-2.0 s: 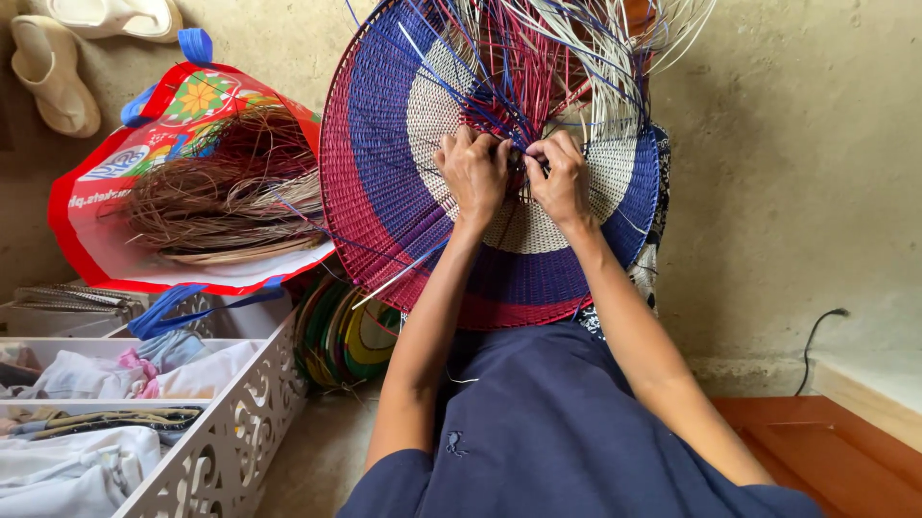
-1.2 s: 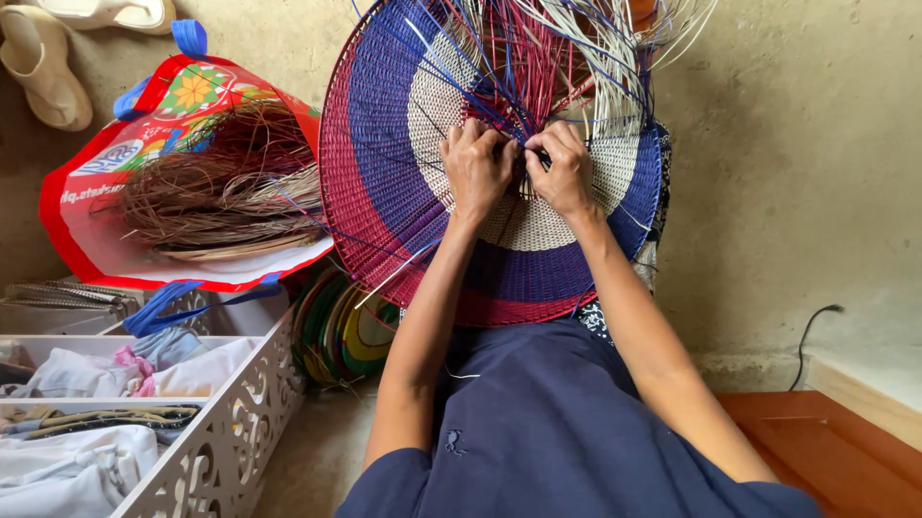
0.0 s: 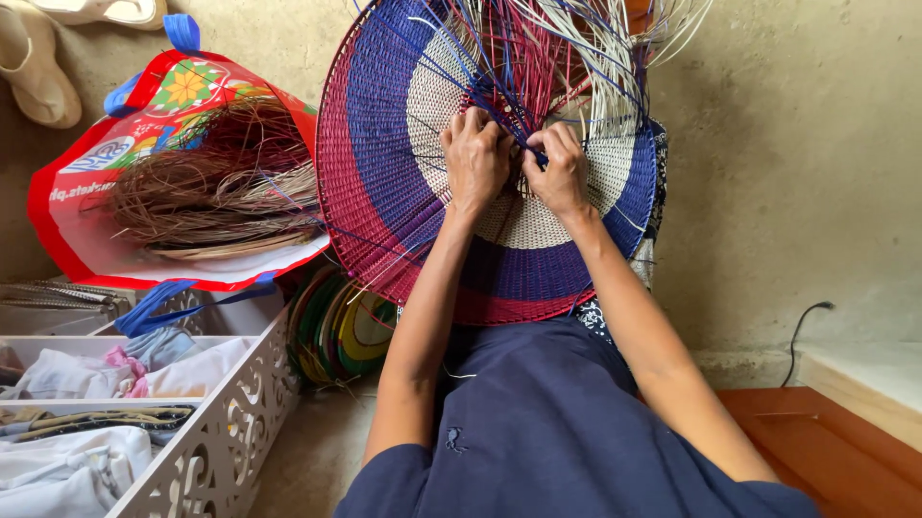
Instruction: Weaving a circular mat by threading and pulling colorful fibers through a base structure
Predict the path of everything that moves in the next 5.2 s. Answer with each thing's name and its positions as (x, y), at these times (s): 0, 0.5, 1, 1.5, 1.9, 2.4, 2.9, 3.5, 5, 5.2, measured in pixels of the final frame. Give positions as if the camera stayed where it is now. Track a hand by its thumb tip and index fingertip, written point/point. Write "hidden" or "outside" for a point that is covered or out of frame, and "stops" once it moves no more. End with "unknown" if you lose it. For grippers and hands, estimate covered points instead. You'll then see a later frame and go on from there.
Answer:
left hand: (510, 141)/(500, 140) (510, 140)/(499, 140) (509, 134)/(497, 137) (508, 139)/(495, 142) (510, 142)/(499, 145) (510, 134)/(490, 146) (531, 158)/(531, 147) (541, 144)/(534, 144) (508, 182)/(474, 189) (520, 143)/(503, 150)
right hand: (529, 152)/(531, 147) (536, 142)/(528, 143) (528, 148)/(528, 146) (530, 157)/(535, 154) (526, 151)/(535, 146) (561, 166)/(565, 166) (572, 162)/(574, 169) (604, 167)/(595, 174) (580, 141)/(582, 147) (528, 135)/(526, 134)

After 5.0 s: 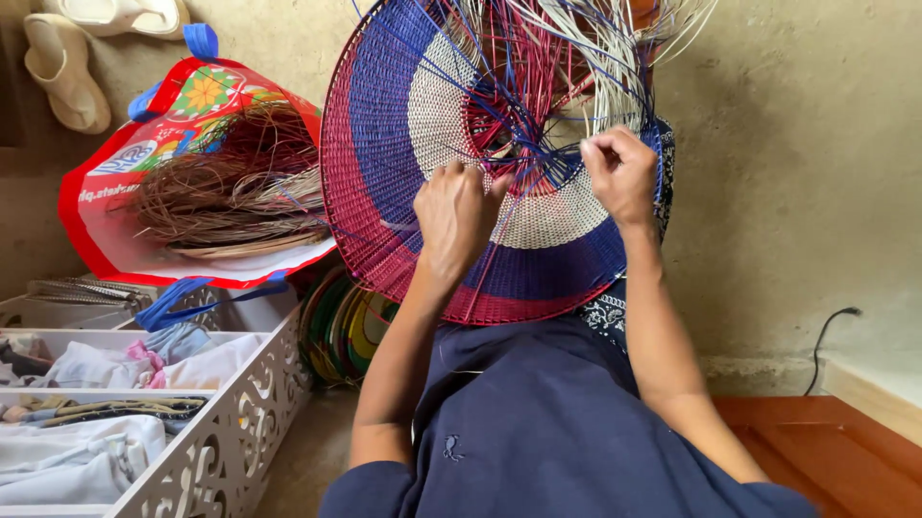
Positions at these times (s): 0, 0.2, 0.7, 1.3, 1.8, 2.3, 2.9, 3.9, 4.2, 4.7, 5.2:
left hand: (509, 185)/(475, 192) (522, 147)/(505, 153) (509, 149)/(506, 150) (512, 156)/(501, 155) (514, 153)/(507, 137) (513, 156)/(507, 141) (501, 143)/(492, 148) (503, 148)/(496, 146) (503, 156)/(483, 146) (487, 169)/(481, 169) (480, 129)/(476, 121)
right hand: (582, 144)/(584, 149) (530, 138)/(528, 138) (533, 149)/(536, 139) (520, 142)/(520, 141) (526, 151)/(530, 149) (537, 151)/(541, 150) (663, 101)/(616, 82) (524, 160)/(521, 155) (523, 159)/(519, 152) (521, 159)/(518, 149) (505, 143)/(513, 150)

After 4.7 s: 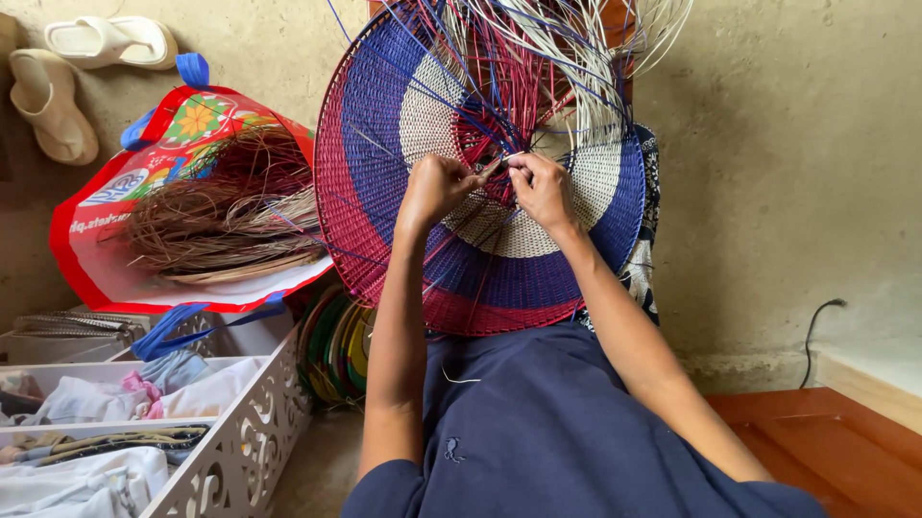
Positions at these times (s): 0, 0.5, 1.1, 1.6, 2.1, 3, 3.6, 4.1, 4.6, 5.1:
left hand: (478, 183)/(472, 184) (468, 145)/(464, 138) (501, 181)/(490, 173) (502, 179)/(491, 171) (502, 171)/(489, 164) (511, 174)/(508, 167) (505, 176)/(504, 166) (508, 169)/(502, 170) (502, 184)/(498, 168) (502, 182)/(499, 173)
right hand: (511, 171)/(507, 162) (495, 157)/(502, 163) (529, 162)/(528, 167) (572, 128)/(558, 134) (524, 160)/(521, 154) (594, 149)/(593, 151) (535, 175)/(528, 162) (536, 182)/(517, 170) (509, 172)/(507, 165) (514, 174)/(516, 172)

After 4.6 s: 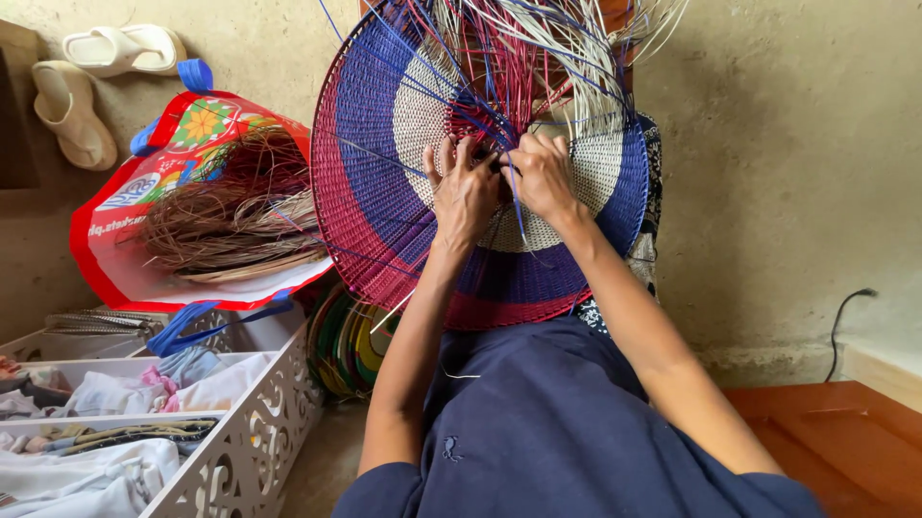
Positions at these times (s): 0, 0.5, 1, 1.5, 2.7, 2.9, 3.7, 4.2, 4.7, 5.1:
left hand: (499, 180)/(494, 163) (499, 177)/(496, 168) (527, 224)/(516, 227) (358, 245)/(346, 237) (500, 166)/(489, 155) (493, 162)/(482, 160) (492, 158)/(482, 159) (493, 157)/(482, 158) (497, 155)/(483, 156) (500, 165)/(490, 156)
right hand: (506, 166)/(505, 160) (513, 169)/(515, 167) (515, 166)/(521, 169) (506, 177)/(516, 177) (510, 143)/(498, 139) (520, 138)/(498, 142) (507, 141)/(513, 145) (515, 147)/(518, 150) (506, 143)/(507, 146) (506, 153)/(508, 148)

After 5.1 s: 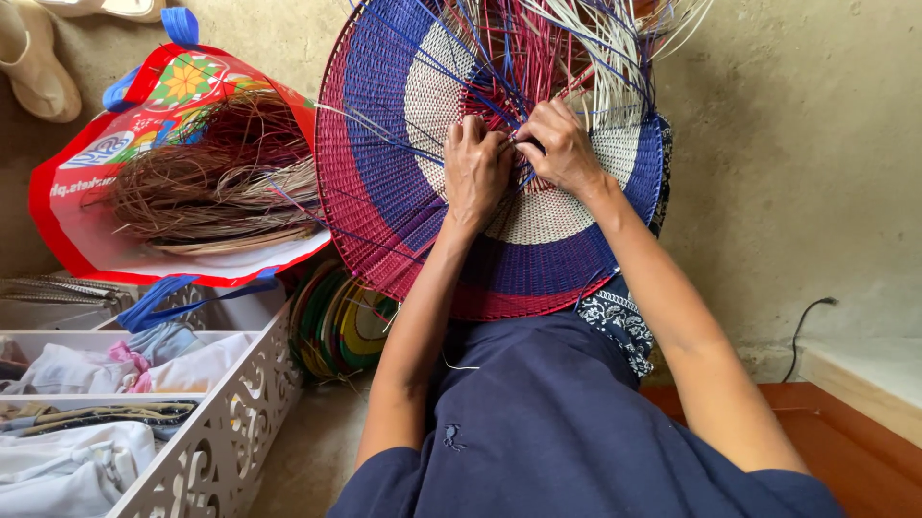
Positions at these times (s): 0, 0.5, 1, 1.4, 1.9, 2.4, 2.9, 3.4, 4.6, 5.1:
left hand: (511, 154)/(502, 144) (510, 153)/(503, 142) (507, 150)/(504, 139) (520, 135)/(513, 136) (510, 138)/(503, 139) (509, 151)/(503, 144) (511, 151)/(504, 144) (513, 148)/(508, 141) (513, 176)/(512, 168) (511, 162)/(512, 152)
right hand: (516, 142)/(520, 136) (514, 144)/(518, 140) (512, 141)/(515, 136) (525, 140)/(525, 135) (531, 143)/(529, 140) (518, 157)/(520, 156) (518, 151)/(518, 151) (519, 156)/(522, 154) (512, 153)/(518, 155) (517, 130)/(522, 132)

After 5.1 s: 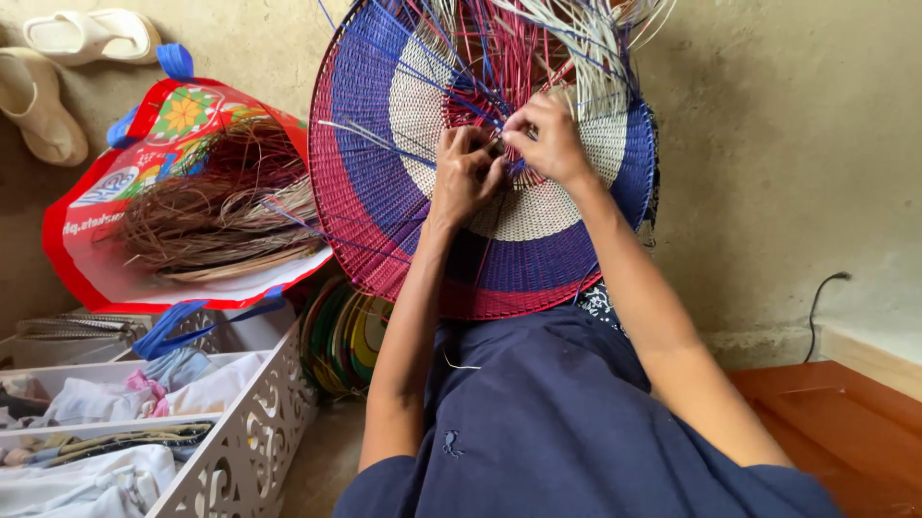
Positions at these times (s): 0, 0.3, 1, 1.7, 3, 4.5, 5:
circular woven mat with red, blue and cream fibers: (483, 155) (483, 152) (486, 152) (494, 153) (512, 149) (497, 145) (490, 148)
left hand: (500, 163)/(501, 153) (498, 160)/(496, 155) (499, 160)/(493, 154) (493, 160)/(496, 144) (523, 141)/(525, 143) (515, 156)/(504, 158) (509, 140)/(502, 132)
right hand: (505, 132)/(510, 133) (501, 132)/(508, 136) (505, 144)/(506, 139) (503, 165)/(505, 160) (527, 228)/(532, 230) (521, 129)/(531, 124) (534, 119)/(536, 118)

